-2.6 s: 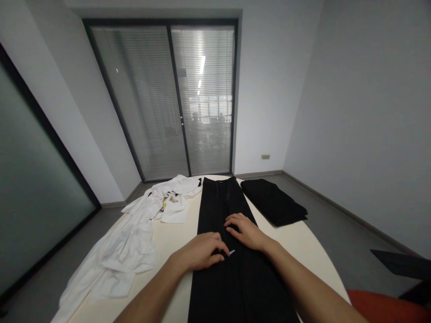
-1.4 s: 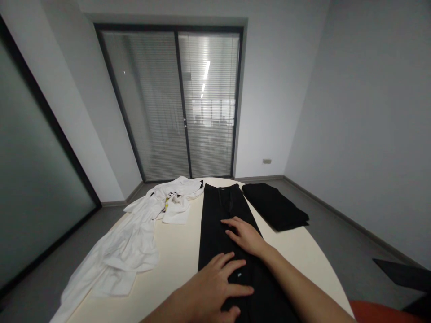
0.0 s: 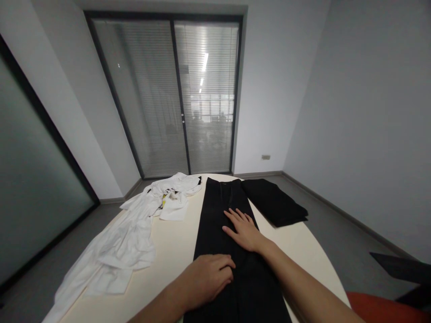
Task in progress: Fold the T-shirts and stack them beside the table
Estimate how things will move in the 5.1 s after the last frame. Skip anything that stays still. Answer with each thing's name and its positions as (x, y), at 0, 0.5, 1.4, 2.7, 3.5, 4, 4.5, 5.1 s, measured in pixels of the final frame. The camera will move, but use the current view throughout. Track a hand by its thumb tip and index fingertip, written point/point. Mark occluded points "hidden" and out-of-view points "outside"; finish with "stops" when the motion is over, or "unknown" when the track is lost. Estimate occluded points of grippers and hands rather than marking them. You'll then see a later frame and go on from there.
black trousers: (228, 247) (229, 246) (227, 242) (227, 243) (221, 226) (223, 218) (222, 228) (225, 241)
left hand: (228, 280)/(233, 284) (231, 292)/(243, 281) (239, 318)/(247, 277) (236, 306)/(241, 301) (195, 220)/(210, 226) unknown
right hand: (224, 228)/(224, 212) (225, 227)/(224, 213) (228, 216)/(229, 209) (228, 232)/(227, 230) (224, 257)/(219, 250) (228, 229)/(224, 221) (230, 225)/(224, 216) (233, 224)/(226, 216)

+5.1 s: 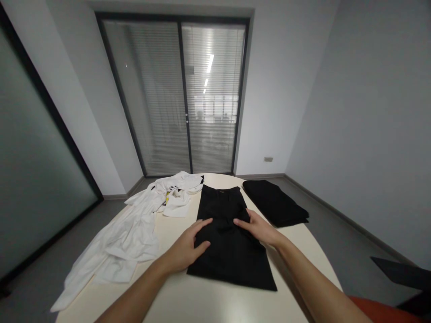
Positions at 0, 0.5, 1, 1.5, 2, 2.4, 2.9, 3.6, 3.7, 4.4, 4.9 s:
black trousers: (227, 238) (228, 251) (228, 253) (228, 256) (229, 260) (229, 263) (230, 263) (229, 263) (229, 264) (231, 271) (229, 272)
left hand: (209, 242)/(213, 220) (206, 246)/(216, 235) (204, 241)/(211, 228) (203, 237)/(208, 224) (201, 234)/(205, 219) (199, 233)/(204, 221) (199, 232)/(203, 220) (207, 237)/(208, 219) (210, 243)/(208, 224) (195, 227)/(197, 221) (192, 224)/(194, 225)
right hand: (235, 221)/(228, 214) (233, 234)/(226, 229) (230, 226)/(225, 222) (229, 222)/(224, 218) (231, 220)/(226, 215) (232, 231)/(231, 202) (243, 211)/(245, 200) (230, 221)/(228, 210) (228, 225)/(227, 214) (235, 228)/(232, 220) (240, 227)/(242, 223)

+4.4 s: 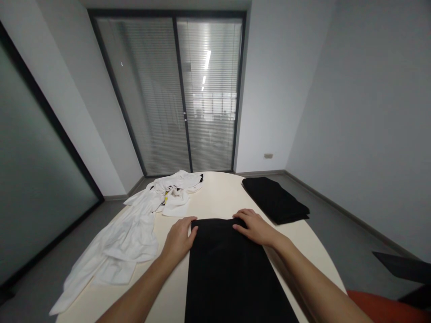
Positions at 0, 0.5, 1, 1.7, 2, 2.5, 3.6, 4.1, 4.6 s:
black trousers: (231, 269) (230, 270) (231, 271) (234, 252) (235, 253) (231, 253) (228, 264) (226, 264) (226, 255)
left hand: (194, 226)/(197, 220) (192, 223)/(194, 224) (218, 250)/(217, 229) (238, 296)/(250, 266) (232, 272)/(241, 255) outside/(270, 301) (193, 225)/(191, 210) (193, 224)/(193, 222) (192, 214)/(190, 211)
right hand: (235, 226)/(232, 218) (240, 225)/(242, 221) (229, 235)/(227, 214) (231, 218)/(234, 205) (233, 217)/(234, 206) (233, 218)/(235, 206) (238, 218)/(241, 207) (240, 215)/(241, 209) (242, 208)/(244, 204)

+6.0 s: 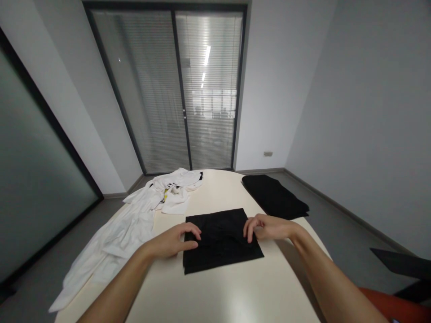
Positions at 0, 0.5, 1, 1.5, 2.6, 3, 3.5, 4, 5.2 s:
black trousers: (221, 240) (220, 241) (222, 242) (221, 243) (222, 241) (223, 243) (223, 241) (230, 235) (231, 237)
left hand: (197, 245)/(200, 242) (199, 254)/(194, 258) (200, 248)/(203, 222) (192, 261)/(198, 223) (191, 252)/(190, 240) (199, 255)/(203, 223) (202, 242)/(203, 234) (222, 280)/(234, 252) (220, 242)/(214, 218)
right hand: (260, 238)/(251, 246) (255, 234)/(250, 242) (241, 227)/(244, 212) (240, 236)/(248, 224) (247, 241)/(237, 220) (245, 226)/(242, 208) (243, 238)/(233, 216) (237, 221)/(237, 208) (235, 221)/(239, 216)

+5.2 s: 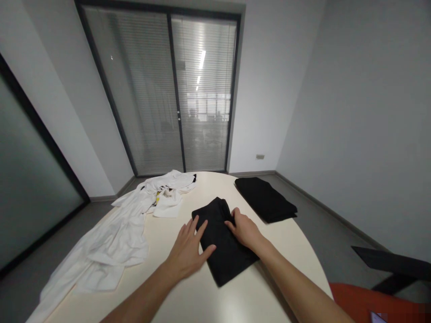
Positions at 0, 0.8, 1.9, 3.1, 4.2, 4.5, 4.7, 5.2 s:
black trousers: (224, 240) (255, 191) (263, 194) (269, 193) stops
white T-shirt: (129, 215) (129, 215) (129, 215) (136, 217) (207, 249) (207, 259) (209, 265) (213, 270)
left hand: (213, 245)/(207, 220) (204, 238)/(199, 218) (203, 238)/(199, 219) (159, 214)/(168, 206) (221, 268)/(230, 255) (197, 234)/(194, 216) (200, 240)/(199, 219) (203, 255)/(217, 246)
right hand: (227, 222)/(231, 218) (255, 177)/(258, 174) (259, 188)/(261, 187) (232, 207)/(230, 208) (217, 222)/(215, 218) (217, 239)/(218, 236) (217, 236)/(222, 233) (218, 235)/(215, 229)

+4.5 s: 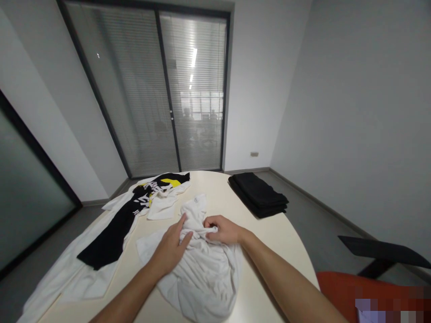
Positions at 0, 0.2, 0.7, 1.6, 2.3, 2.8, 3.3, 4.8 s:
white T-shirt: (199, 257) (201, 263) (204, 267) (202, 267) (196, 257) (197, 250) (189, 243) (187, 225)
left hand: (190, 233)/(187, 215) (193, 239)/(192, 218) (195, 253)/(208, 244) (198, 244)/(196, 215) (176, 212)/(178, 214) (184, 224)/(185, 222) (159, 209)/(155, 200) (191, 242)/(197, 241)
right hand: (209, 237)/(210, 233) (209, 233)/(213, 231) (209, 232)/(207, 227) (207, 238)/(198, 221) (217, 214)/(221, 215) (229, 208)/(222, 192) (227, 199)/(226, 191) (223, 213)/(218, 210)

